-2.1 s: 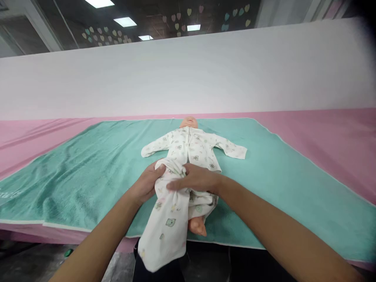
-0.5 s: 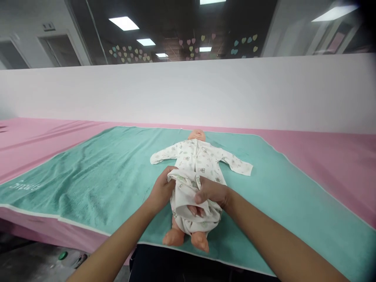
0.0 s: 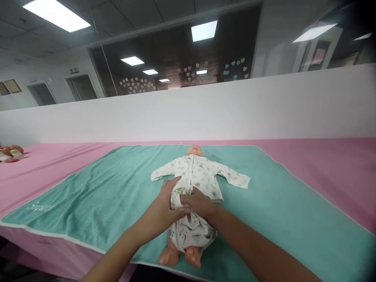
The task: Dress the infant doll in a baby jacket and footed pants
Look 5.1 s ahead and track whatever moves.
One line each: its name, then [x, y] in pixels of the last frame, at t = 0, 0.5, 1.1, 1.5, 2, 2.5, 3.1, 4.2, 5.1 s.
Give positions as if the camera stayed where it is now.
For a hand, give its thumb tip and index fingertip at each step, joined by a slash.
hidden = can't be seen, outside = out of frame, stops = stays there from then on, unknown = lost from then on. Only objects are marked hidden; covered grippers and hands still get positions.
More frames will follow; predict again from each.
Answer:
white printed baby pants: [191, 227] [187, 227] [170, 255] [182, 245] [185, 240] [190, 229] [189, 225] [186, 228] [200, 219]
infant doll: [193, 185] [193, 185] [194, 193] [195, 192] [193, 192] [195, 186] [194, 183] stops
left hand: [184, 205]/[180, 176] [177, 199]/[180, 194] [172, 261]/[175, 240] [176, 249]/[174, 225] unknown
right hand: [179, 200]/[181, 203] [182, 215]/[185, 214] [174, 243]/[175, 226] [179, 235]/[172, 220] [187, 229]/[166, 220] [187, 196]/[182, 197] [201, 175]/[203, 177] [197, 213]/[204, 215] [195, 183]/[196, 170]

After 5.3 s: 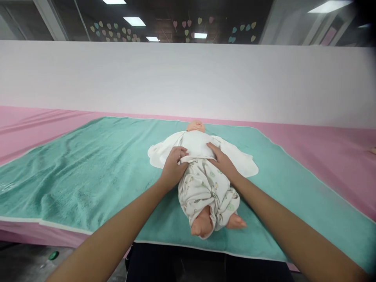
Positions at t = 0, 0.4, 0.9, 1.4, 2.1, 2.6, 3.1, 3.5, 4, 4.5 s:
white printed baby pants: [206, 190] [202, 183] [203, 194] [202, 196] [204, 194] [199, 188] [197, 185] [201, 185] [204, 189] [201, 183]
left hand: [185, 162]/[186, 160] [183, 150]/[180, 150] [189, 151]/[186, 156] [189, 146]/[188, 151] [198, 151]/[197, 152] [193, 139]/[196, 139] [186, 144]/[185, 143] [194, 151]/[194, 154] [190, 158]/[190, 149] unknown
right hand: [207, 158]/[206, 145] [217, 150]/[216, 147] [215, 150]/[209, 143] [214, 149]/[208, 143] [214, 143]/[212, 144] [210, 145]/[207, 145] [215, 146]/[214, 147] [214, 154]/[209, 151] [215, 154]/[209, 148] [218, 151]/[214, 153]

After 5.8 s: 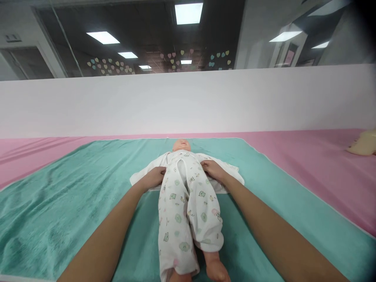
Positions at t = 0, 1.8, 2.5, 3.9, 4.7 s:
left hand: [169, 177]/[170, 179] [171, 170]/[171, 168] [164, 162]/[165, 165] [164, 160]/[164, 162] outside/[181, 277]
right hand: [200, 167]/[201, 171] [199, 169]/[195, 171] [184, 152]/[188, 155] [180, 148]/[182, 151] [215, 257]/[208, 254]

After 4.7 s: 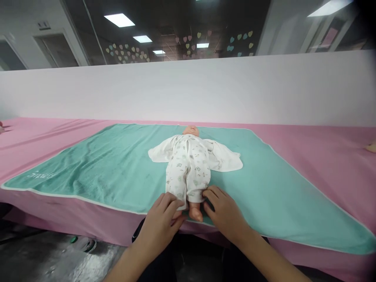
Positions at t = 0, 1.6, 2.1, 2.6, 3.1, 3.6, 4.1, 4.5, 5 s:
white printed baby pants: [188, 171] [190, 179] [188, 190] stops
left hand: [182, 214]/[184, 207] [187, 210]/[187, 216] [160, 142]/[159, 149] [166, 145]/[163, 149] [168, 142]/[167, 143] [187, 141]/[191, 137] [176, 155]/[175, 158] [181, 142]/[182, 143] [178, 152]/[180, 160]
right hand: [208, 203]/[203, 200] [230, 152]/[234, 154] [231, 156]/[237, 161] [204, 133]/[208, 137] [195, 147]/[192, 152] [197, 157]/[202, 155] [207, 154]/[207, 160] [195, 167]/[202, 169] [206, 154]/[205, 160]

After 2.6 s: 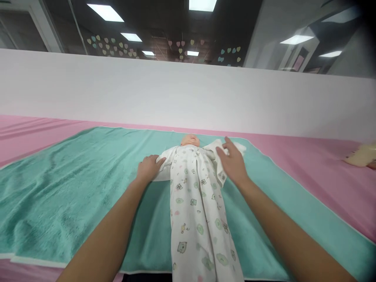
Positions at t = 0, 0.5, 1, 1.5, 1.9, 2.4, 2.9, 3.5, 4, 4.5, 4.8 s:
white printed baby jacket: [195, 159] [192, 159] [198, 160] [195, 161] [195, 164] [194, 167] [188, 166] stops
left hand: [164, 159]/[160, 163] [168, 156]/[167, 157] [206, 163]/[206, 156] [184, 177]/[181, 179] [195, 164]/[194, 163] [191, 177]/[190, 186] [149, 173]/[141, 174] [136, 165]/[133, 166] [132, 166]/[129, 164] [175, 188]/[176, 180] [173, 184]/[173, 190]
right hand: [217, 149]/[221, 153] [210, 168]/[206, 174] [213, 181]/[216, 177] [226, 179]/[227, 186] [213, 196]/[219, 197] [225, 178]/[223, 185] [239, 162]/[240, 161] [245, 167]/[248, 169] [249, 166]/[248, 164] [220, 187]/[218, 183] [212, 190]/[211, 192]

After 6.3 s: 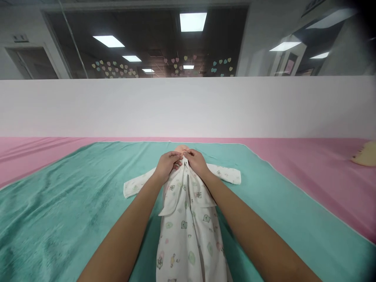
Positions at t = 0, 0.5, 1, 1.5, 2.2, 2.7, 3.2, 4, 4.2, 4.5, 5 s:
left hand: [183, 156]/[183, 157] [184, 160]/[183, 162] [181, 160]/[180, 159] [181, 159]/[180, 160] [182, 159]/[180, 153] [182, 161]/[180, 155] [182, 161]/[181, 157] [186, 171]/[186, 169] [185, 170]/[185, 167] stops
right hand: [184, 153]/[183, 157] [187, 157]/[187, 160] [184, 158]/[182, 159] [182, 162]/[179, 167] [183, 163]/[183, 158] [184, 161]/[183, 159] [185, 159]/[185, 159] [189, 168]/[188, 171] stops

